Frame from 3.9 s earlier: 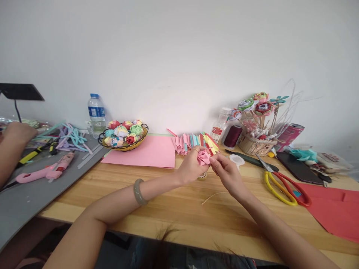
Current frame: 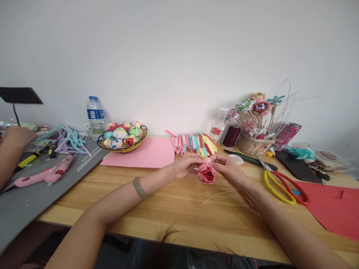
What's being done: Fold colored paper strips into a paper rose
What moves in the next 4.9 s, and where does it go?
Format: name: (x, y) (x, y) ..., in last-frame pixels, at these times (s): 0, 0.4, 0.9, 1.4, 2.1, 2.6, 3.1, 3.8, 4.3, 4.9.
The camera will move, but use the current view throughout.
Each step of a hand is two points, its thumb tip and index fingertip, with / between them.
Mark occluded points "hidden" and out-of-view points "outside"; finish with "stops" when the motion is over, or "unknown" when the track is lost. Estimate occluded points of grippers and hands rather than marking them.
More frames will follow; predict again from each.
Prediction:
pink paper rose: (206, 173) (209, 177) (209, 176) (205, 176) (207, 168) (202, 157) (202, 158) (201, 155) (206, 161) (203, 164)
left hand: (208, 162)/(206, 164) (210, 165)/(208, 166) (210, 165)/(207, 165) (210, 166)/(204, 164) (212, 170)/(213, 168) (201, 164)/(201, 154) (205, 166)/(203, 155) (209, 166)/(204, 152) (203, 159)/(212, 159) (202, 153)/(211, 159)
right hand: (208, 163)/(207, 164) (208, 166)/(209, 166) (208, 165)/(209, 165) (206, 166)/(209, 167) (214, 162)/(213, 164) (210, 158)/(210, 166) (210, 158)/(211, 166) (211, 157)/(212, 165) (205, 169)/(204, 151) (205, 170)/(204, 149)

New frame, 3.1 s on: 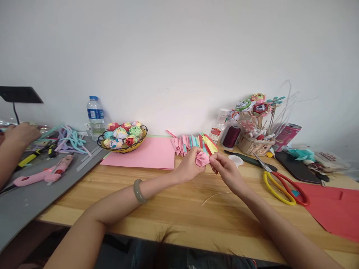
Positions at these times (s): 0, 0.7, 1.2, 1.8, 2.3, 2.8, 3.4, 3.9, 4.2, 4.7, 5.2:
pink paper rose: (202, 158) (202, 156) (206, 161) (203, 164) (207, 165) (206, 164) (205, 170) (204, 160) stops
left hand: (205, 166)/(203, 155) (209, 166)/(204, 153) (203, 160)/(212, 159) (202, 153)/(211, 160) (204, 156)/(210, 160) (203, 156)/(212, 161) (201, 155)/(210, 169) (200, 152)/(208, 152) (200, 152)/(205, 152) (203, 156)/(203, 152) (200, 153)/(203, 158)
right hand: (210, 158)/(211, 166) (211, 158)/(212, 166) (205, 170)/(204, 151) (205, 171)/(204, 150) (203, 175)/(201, 154) (205, 176)/(206, 149) (203, 178)/(201, 154) (216, 157)/(212, 155) (211, 162)/(209, 161) (207, 163)/(208, 163) (208, 165)/(208, 163)

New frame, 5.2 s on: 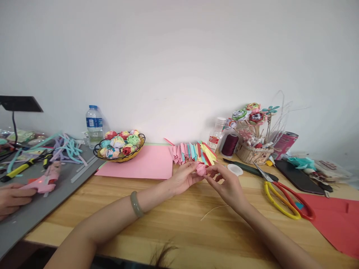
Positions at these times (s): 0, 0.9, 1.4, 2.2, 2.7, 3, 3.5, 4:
left hand: (198, 163)/(200, 168) (203, 168)/(201, 166) (206, 170)/(204, 164) (206, 173)/(205, 168) (207, 173)/(205, 166) (207, 173)/(205, 164) (208, 174)/(205, 162) (207, 173)/(203, 159)

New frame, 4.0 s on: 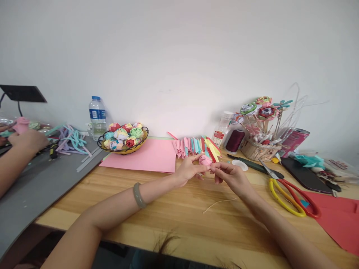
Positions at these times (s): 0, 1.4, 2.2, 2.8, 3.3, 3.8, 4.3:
left hand: (212, 167)/(207, 154) (213, 168)/(211, 159) (212, 165)/(212, 162) (212, 165)/(207, 154) (214, 167)/(208, 153) (212, 165)/(209, 156) (214, 167)/(211, 157)

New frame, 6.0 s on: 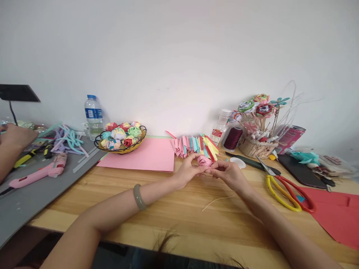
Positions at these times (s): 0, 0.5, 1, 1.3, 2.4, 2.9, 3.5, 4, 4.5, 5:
left hand: (210, 167)/(205, 158) (210, 167)/(205, 159) (210, 166)/(205, 160) (207, 162)/(202, 160) (205, 163)/(204, 156) (206, 163)/(205, 157) (208, 166)/(205, 152) (208, 167)/(203, 152) (207, 162)/(207, 156) (207, 162)/(205, 150)
right hand: (206, 172)/(210, 173) (206, 171)/(210, 173) (207, 170)/(210, 173) (207, 169)/(210, 170) (209, 170)/(209, 170) (210, 168)/(213, 166) (214, 170)/(216, 167) (212, 168)/(209, 160) (216, 164)/(208, 159) (212, 164)/(211, 166)

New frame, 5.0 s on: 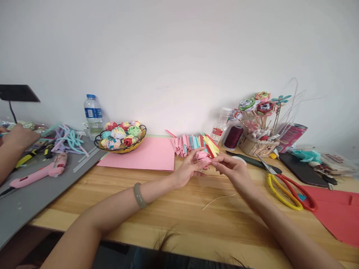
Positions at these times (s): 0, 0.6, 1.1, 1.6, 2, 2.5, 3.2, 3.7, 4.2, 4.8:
left hand: (207, 161)/(205, 149) (212, 167)/(208, 155) (209, 163)/(206, 154) (211, 165)/(206, 157) (212, 166)/(207, 159) (211, 165)/(205, 157) (211, 166)/(207, 157) (211, 169)/(210, 154) (210, 164)/(209, 157) (210, 165)/(206, 154)
right hand: (212, 163)/(211, 165) (212, 165)/(211, 170) (213, 162)/(212, 169) (212, 162)/(213, 171) (212, 165)/(210, 166) (211, 162)/(209, 166) (212, 165)/(213, 172) (215, 167)/(211, 171) stops

